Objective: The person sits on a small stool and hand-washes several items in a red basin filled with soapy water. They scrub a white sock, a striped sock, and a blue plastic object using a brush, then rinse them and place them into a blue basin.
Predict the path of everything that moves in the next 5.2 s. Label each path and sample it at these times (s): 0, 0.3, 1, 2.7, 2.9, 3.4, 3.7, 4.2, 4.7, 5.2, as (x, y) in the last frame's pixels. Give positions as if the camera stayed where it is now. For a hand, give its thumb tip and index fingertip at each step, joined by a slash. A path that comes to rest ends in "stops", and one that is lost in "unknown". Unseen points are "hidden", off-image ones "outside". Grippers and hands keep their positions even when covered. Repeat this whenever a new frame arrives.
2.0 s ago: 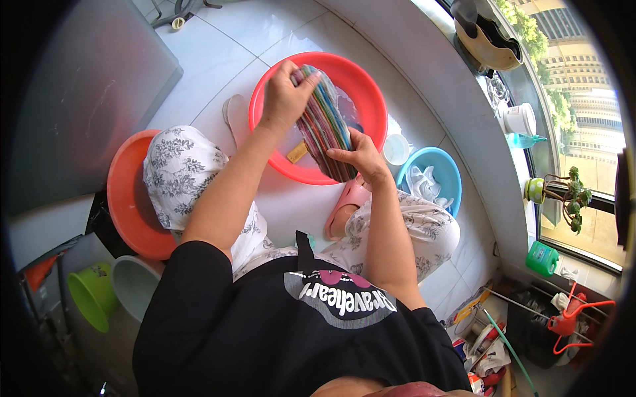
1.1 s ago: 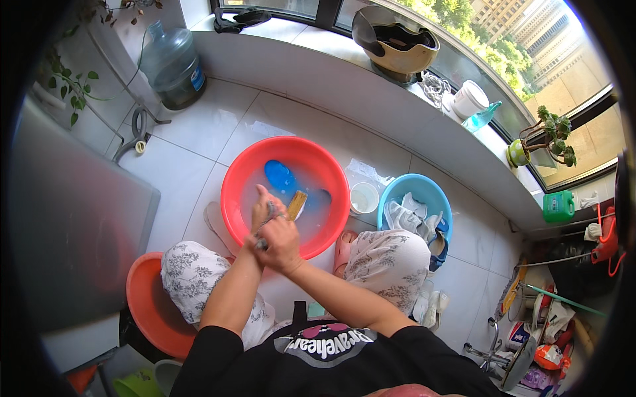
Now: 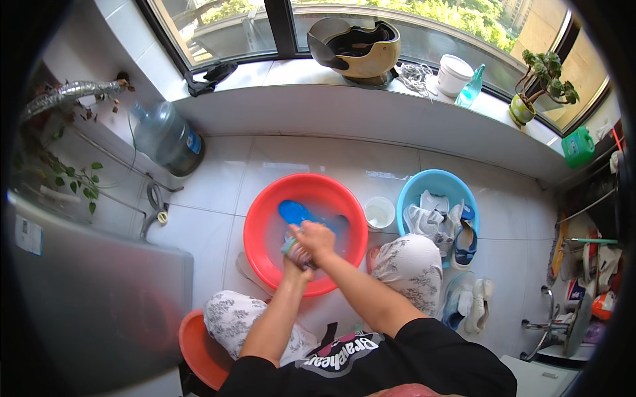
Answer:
striped fabric insoles: (298, 252) (296, 254) (295, 236) (304, 259) hidden hidden hidden hidden hidden hidden
left hand: (284, 236)/(298, 233) (287, 235)/(306, 231) (257, 219)/(273, 227) (281, 236)/(298, 242) (274, 239)/(295, 241) (266, 241)/(283, 251) (273, 241)/(292, 247) (274, 237)/(295, 240) (273, 241)/(286, 253) (261, 238)/(276, 253)
right hand: (285, 237)/(297, 242) (284, 235)/(296, 241) (307, 213)/(310, 211) (299, 227)/(305, 235) (287, 235)/(295, 243) (277, 245)/(285, 250) (282, 240)/(290, 245) (275, 252)/(285, 256) (282, 242)/(292, 250) (280, 247)/(284, 257)

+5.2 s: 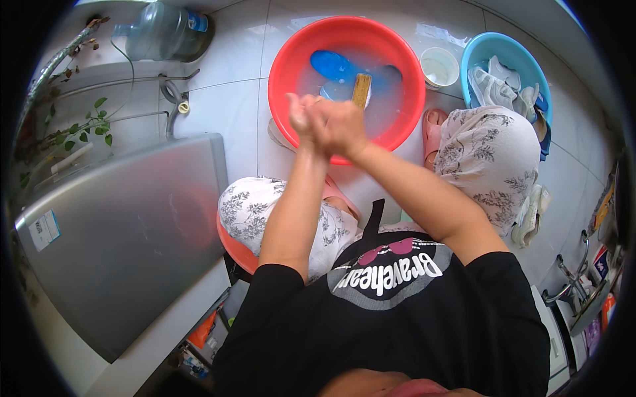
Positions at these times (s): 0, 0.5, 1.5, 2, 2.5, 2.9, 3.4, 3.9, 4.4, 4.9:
striped fabric insoles: hidden (337, 99) (304, 116) (328, 114) (319, 84) (291, 87) (301, 92) (327, 93) (320, 86) (334, 88)
left hand: (291, 96)/(311, 112) (319, 81)/(317, 78) (317, 91)/(335, 85) (310, 90)/(329, 87) (265, 83)/(298, 67) (302, 89)/(309, 73) (325, 92)/(336, 79) (322, 89)/(336, 79) (302, 78)/(318, 77) (335, 79)/(348, 85)
right hand: (311, 104)/(319, 117) (368, 47)/(356, 67) (299, 110)/(319, 112) (307, 96)/(328, 101) (338, 66)/(339, 72) (303, 115)/(313, 105) (321, 87)/(330, 64) (340, 75)/(351, 62) (322, 83)/(320, 102) (353, 60)/(336, 81)

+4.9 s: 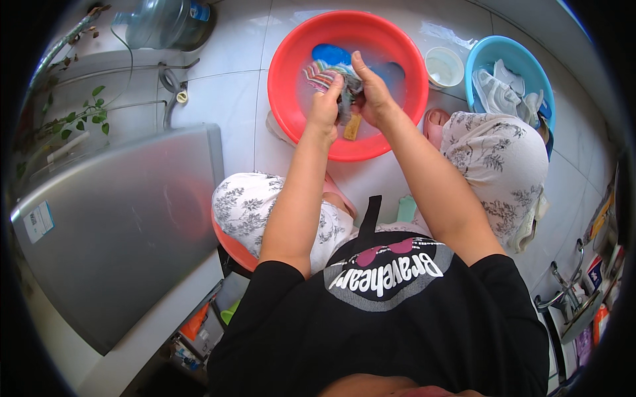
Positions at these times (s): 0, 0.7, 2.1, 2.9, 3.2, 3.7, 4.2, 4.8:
striped fabric insoles: (334, 84) (343, 113) (349, 104) (339, 107) (349, 103) (344, 98) (339, 92) (370, 90)
left hand: (336, 75)/(348, 81) (317, 93)/(331, 92) (322, 84)/(335, 90) (329, 91)/(337, 87) (333, 95)/(346, 95) (335, 88)/(322, 87) (329, 85)/(341, 78) (353, 76)/(364, 74)
right hand: (355, 56)/(337, 77) (346, 97)/(349, 108) (351, 97)/(354, 93) (354, 117)/(344, 109) (349, 94)/(363, 99) (364, 92)/(360, 91) (345, 99)/(342, 96) (378, 50)/(373, 58)

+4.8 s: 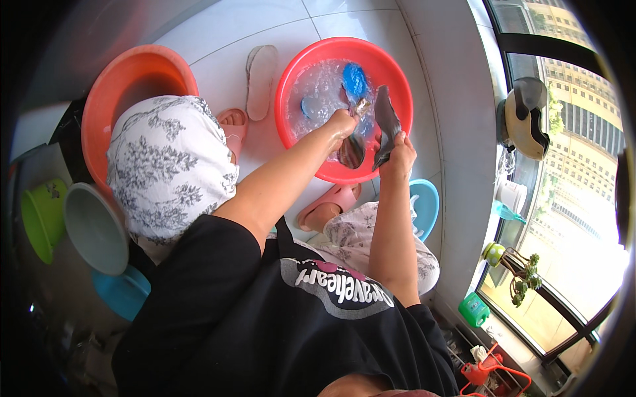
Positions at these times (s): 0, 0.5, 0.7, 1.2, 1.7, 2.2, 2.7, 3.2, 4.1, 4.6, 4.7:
striped fabric insoles: (358, 134) (362, 113) (373, 95) (383, 134) (362, 136) (368, 116) (405, 128) (406, 109) (415, 130) (416, 144) (416, 144)
white insoles: (260, 81) (260, 81) (260, 81) (260, 81) (260, 81) (260, 81) (260, 81) (260, 81) (245, 56) (237, 44) (251, 14)
left hand: (360, 113)/(364, 120) (366, 108)/(368, 105) (375, 103)/(377, 102) (373, 140)/(372, 127) (381, 122)/(385, 113) (387, 112)/(372, 86) (392, 104)/(396, 103) (392, 118)/(395, 115) (243, 70)/(235, 69) (236, 50)/(229, 44) (249, 25)/(241, 22)
right hand: (402, 131)/(392, 128) (365, 139)/(380, 129) (385, 142)/(372, 144) (389, 140)/(377, 128) (362, 143)/(354, 132) (357, 131)/(360, 131) (392, 145)/(395, 140) (412, 108)/(417, 94) (419, 133)/(431, 138) (410, 135)/(417, 129) (404, 137)/(409, 129)

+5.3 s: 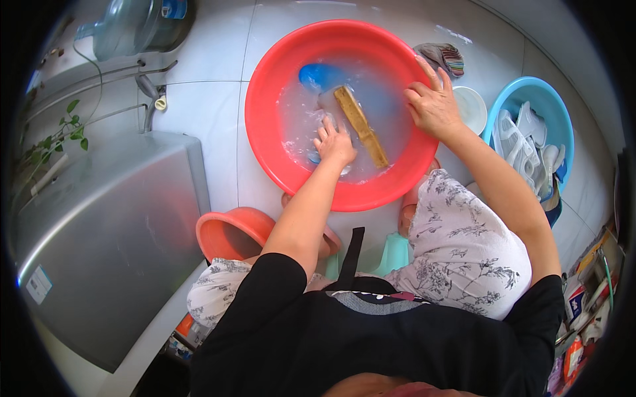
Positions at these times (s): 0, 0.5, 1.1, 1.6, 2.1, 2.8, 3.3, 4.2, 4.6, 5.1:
white insoles: (333, 117) (320, 129) (344, 120) (344, 105) (352, 111) (348, 108) (354, 110) (355, 117) (344, 123) (355, 113)
left hand: (346, 149)/(336, 121) (316, 115)/(313, 125) (338, 131)/(330, 111) (330, 99)/(339, 100) (335, 100)/(340, 102) (333, 110)/(343, 106) (343, 114)/(347, 112) (346, 137)/(318, 120) (355, 126)/(320, 104) (350, 137)/(336, 122)
right hand: (412, 101)/(411, 97) (411, 103)/(406, 98) (412, 104)/(409, 98) (345, 153)/(346, 107) (362, 136)/(349, 110) (358, 129)/(357, 129) (367, 112)/(368, 118) (371, 111)/(357, 98) (356, 116)/(344, 102) (386, 116)/(372, 101)

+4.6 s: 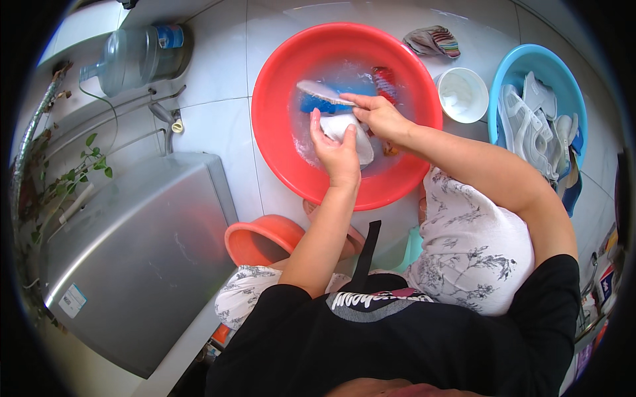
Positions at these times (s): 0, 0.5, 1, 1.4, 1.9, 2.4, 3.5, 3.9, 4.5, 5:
white insoles: (340, 124) (356, 112) (342, 120) (337, 121) (321, 105) (339, 141) (420, 18) (422, 22) (424, 28) (424, 28)
blue insoles: (323, 102) (323, 102) (323, 102) (323, 102) (323, 102) (323, 102) (336, 111) (351, 118) (314, 129) (291, 150)
wooden scrub brush with red bristles: (386, 94) (386, 94) (386, 94) (386, 94) (386, 94) (386, 94) (386, 94) (386, 94) (381, 114) (345, 131)
left hand: (353, 125)/(318, 109) (358, 135)/(344, 122) (341, 131)/(334, 119) (304, 124)/(336, 110) (320, 99)/(286, 90) (335, 138)/(324, 119) (374, 160)/(351, 110) (346, 138)/(346, 127) (331, 139)/(328, 127) (334, 147)/(330, 136)
right hand: (354, 115)/(342, 103) (387, 110)/(372, 97) (339, 144)/(341, 112) (344, 138)/(338, 122) (344, 134)/(347, 124) (348, 156)/(354, 157) (423, 23)/(426, 10) (394, 42)/(381, 28) (386, 132)/(378, 115) (367, 115)/(340, 82)

